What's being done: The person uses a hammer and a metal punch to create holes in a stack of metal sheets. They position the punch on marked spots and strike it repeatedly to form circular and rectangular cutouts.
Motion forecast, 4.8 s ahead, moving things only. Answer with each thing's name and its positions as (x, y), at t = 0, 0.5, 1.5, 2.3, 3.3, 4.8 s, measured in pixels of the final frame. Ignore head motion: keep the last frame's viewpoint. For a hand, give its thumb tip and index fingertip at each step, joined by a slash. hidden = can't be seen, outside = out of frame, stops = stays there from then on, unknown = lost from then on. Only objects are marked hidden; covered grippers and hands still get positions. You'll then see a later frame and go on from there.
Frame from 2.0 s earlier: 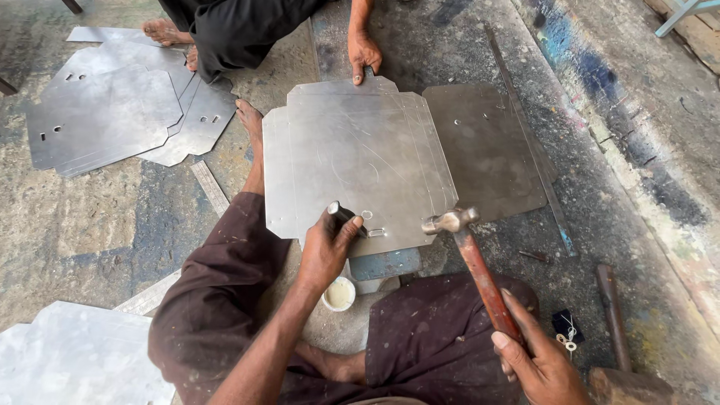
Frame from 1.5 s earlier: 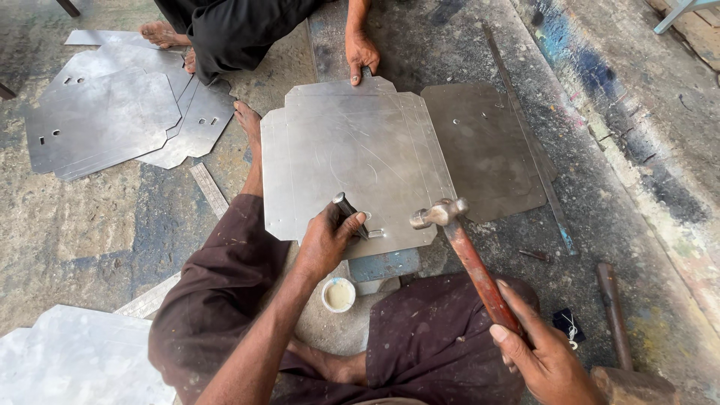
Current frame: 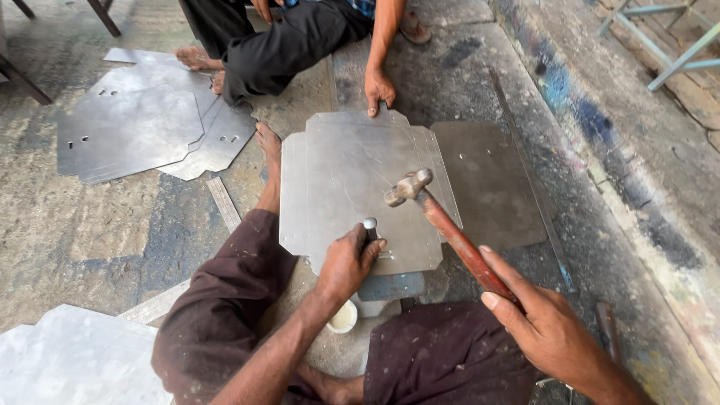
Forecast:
ball-peen hammer with red wooden handle: (456, 239) (655, 291) (488, 263) (581, 287) (493, 274) (556, 186)
steel punch: (371, 232) (373, 231) (351, 253) (368, 258) (365, 237) (390, 233)
left hand: (383, 240)/(368, 241) (384, 241)/(368, 242) (369, 253)/(362, 253) (382, 263)/(369, 258) (380, 239)/(372, 244) (401, 242)/(387, 243)
right hand: (492, 305)/(490, 252) (514, 283)/(507, 226) (518, 344)/(524, 290) (561, 375)/(568, 319) (517, 353)/(525, 300) (560, 285)/(567, 226)

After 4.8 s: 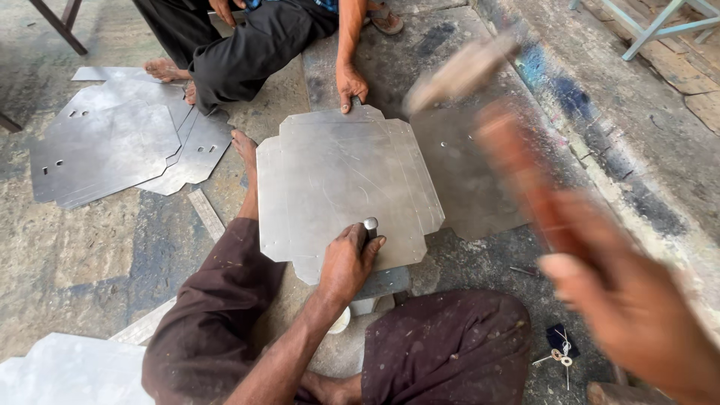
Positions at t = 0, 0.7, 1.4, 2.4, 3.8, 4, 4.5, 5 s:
ball-peen hammer with red wooden handle: (523, 169) (479, 277) (560, 308) (477, 307) hidden hidden hidden (491, 306)
steel punch: (370, 231) (354, 249) (371, 254) (294, 257) hidden hidden hidden (260, 197)
notched silver metal sheet with scribed lines: (348, 189) (348, 189) (348, 189) (348, 189) (348, 189) (348, 189) (348, 189) (450, 181)
left hand: (382, 238)/(368, 241) (371, 254)/(363, 250) (383, 261)/(369, 256) (292, 257)/(298, 252) (263, 125)/(250, 112) (270, 132)/(260, 119) (268, 132)/(264, 118) (304, 179)/(296, 158)
right hand: (535, 270)/(538, 208) (503, 344)/(509, 293) (531, 386)/(548, 337) (484, 366)/(498, 322) unknown

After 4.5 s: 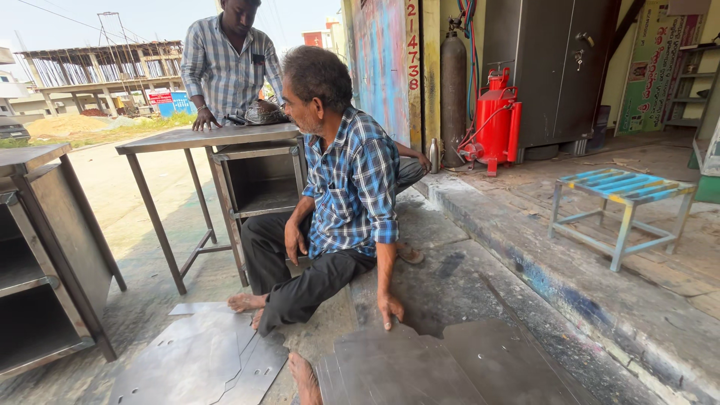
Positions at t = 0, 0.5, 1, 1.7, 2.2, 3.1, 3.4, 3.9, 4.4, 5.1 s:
notched silver metal sheet with scribed lines: (394, 373) outside outside outside outside outside outside outside stops
left hand: (344, 372)/(341, 359) outside/(394, 402) outside outside outside outside outside outside outside outside

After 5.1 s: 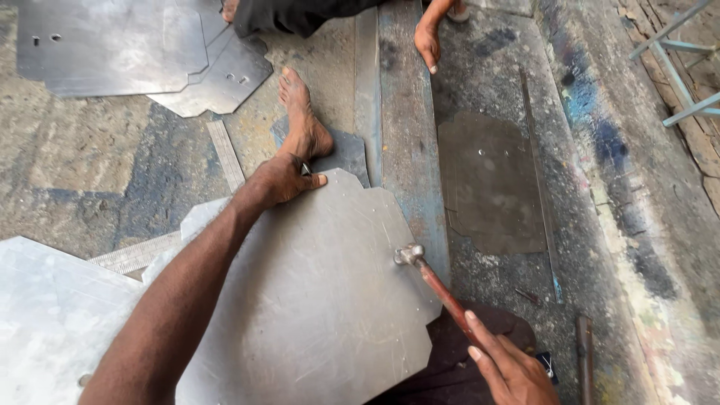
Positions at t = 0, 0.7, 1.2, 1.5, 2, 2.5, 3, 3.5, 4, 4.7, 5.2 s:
ball-peen hammer with red wooden handle: (443, 295) (436, 282) (445, 288) (458, 305) (446, 307) (561, 334) (539, 347) (541, 323) (532, 335) (492, 290) (466, 279)
steel punch: (305, 169) (301, 170) (303, 174) (305, 175) (308, 179) (539, 106) (441, 185) (377, 236) (332, 272) (335, 244) (334, 235)
notched silver metal sheet with scribed lines: (306, 290) (303, 288) (301, 286) (298, 286) (296, 284) (363, 185) (433, 178) (382, 181) (387, 179) (403, 179) (405, 176)
left hand: (325, 183)/(303, 176) (325, 182)/(304, 183) (325, 186)/(303, 186) (329, 189)/(302, 194) (333, 192)/(307, 196) (553, 136)/(525, 105) (549, 231)/(560, 227) (327, 214)/(354, 194) (353, 258)/(345, 244) (364, 239)/(353, 222) (363, 231)/(351, 218)
right hand: (479, 352)/(477, 310) (470, 341)/(468, 295) (476, 353)/(476, 307) (487, 370)/(489, 322) (479, 373)/(481, 322) (548, 378)/(567, 354) (528, 371)/(539, 351) (535, 324)/(553, 309) (520, 357)/(536, 340) (512, 348)/(516, 306) (493, 338)/(492, 295)

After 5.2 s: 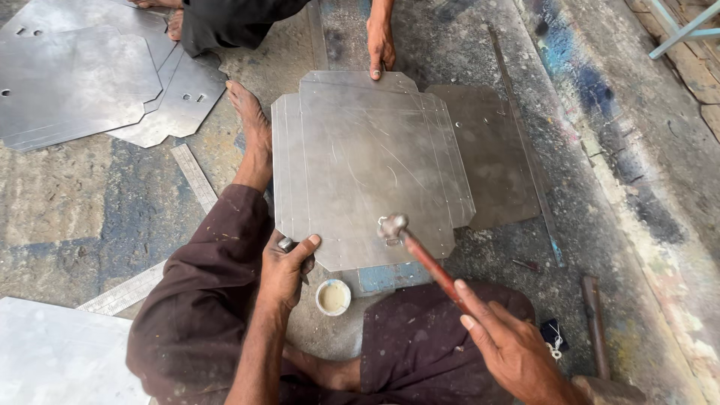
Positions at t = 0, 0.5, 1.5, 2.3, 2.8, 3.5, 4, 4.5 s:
ball-peen hammer with red wooden handle: (433, 268) (467, 287) (525, 304) (526, 271) (511, 244) (475, 226) (478, 222) (489, 222)
steel punch: (289, 246) (258, 261) (401, 181) (403, 183) (405, 187) (407, 197) stops
left hand: (318, 237)/(307, 224) (273, 248)/(289, 253) (414, 198)/(401, 189) (404, 199)/(393, 196) (405, 203)/(395, 196) (411, 213)/(398, 203) (413, 218)/(403, 204) (408, 216)/(392, 206)
right hand: (467, 325)/(462, 280) (483, 338)/(487, 305) (508, 341)/(512, 333) (530, 329)/(546, 288) (527, 310)/(538, 265) (523, 279)/(516, 249) (519, 286)/(519, 241) (525, 291)/(525, 245)

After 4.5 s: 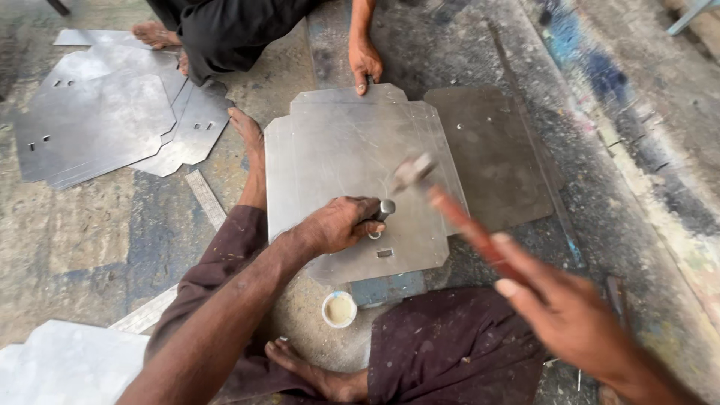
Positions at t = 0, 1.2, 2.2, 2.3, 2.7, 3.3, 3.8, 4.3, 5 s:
ball-peen hammer with red wooden handle: (470, 231) (671, 218) (465, 198) (440, 241) (684, 132) (617, 121) (465, 217) (471, 194) (436, 186)
steel punch: (384, 211) (375, 208) (369, 213) (364, 216) (358, 206) (363, 213) (346, 219) (356, 207) (361, 207)
left hand: (383, 231)/(370, 221) (380, 225)/(367, 221) (374, 225)/(362, 225) (374, 226)/(363, 225) (370, 220)/(360, 224) (374, 223)/(361, 228) (364, 227)/(348, 216) (369, 216)/(354, 219) (374, 217)/(357, 221)
right hand: (509, 301)/(509, 253) (610, 250)/(595, 227) (508, 269)/(502, 218) (491, 290)/(475, 238) (645, 206)/(626, 219) (537, 226)/(528, 150) (510, 284)/(503, 230) (517, 267)/(511, 211) (485, 253)/(475, 198)

